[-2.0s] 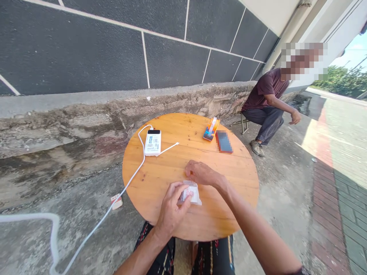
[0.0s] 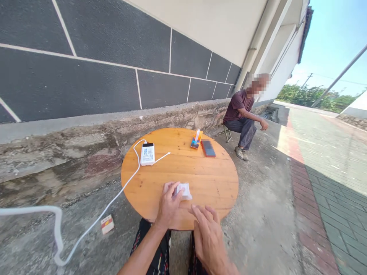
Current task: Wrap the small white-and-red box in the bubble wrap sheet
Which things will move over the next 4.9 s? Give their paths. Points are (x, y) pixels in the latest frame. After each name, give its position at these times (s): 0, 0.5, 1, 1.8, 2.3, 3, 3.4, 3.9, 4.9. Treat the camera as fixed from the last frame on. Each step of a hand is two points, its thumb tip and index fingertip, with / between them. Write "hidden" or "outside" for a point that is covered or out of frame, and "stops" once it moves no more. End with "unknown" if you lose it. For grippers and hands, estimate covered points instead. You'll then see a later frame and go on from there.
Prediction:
left hand: (181, 190)/(181, 184) (174, 191)/(175, 182) (180, 203)/(179, 179) (173, 199)/(176, 180) (172, 199)/(175, 200) (177, 199)/(178, 182) stops
right hand: (200, 224)/(189, 209) outside outside (184, 198)/(188, 182) (184, 201)/(186, 185) (187, 200)/(187, 184) (186, 201)/(188, 186) (185, 201)/(187, 187) (188, 206)/(192, 185)

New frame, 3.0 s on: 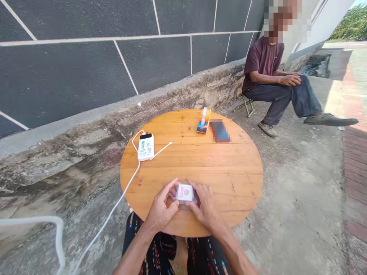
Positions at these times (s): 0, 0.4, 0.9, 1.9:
right hand: (189, 202)/(188, 183) (188, 203)/(189, 185) (187, 203)/(189, 186) (190, 210)/(195, 184)

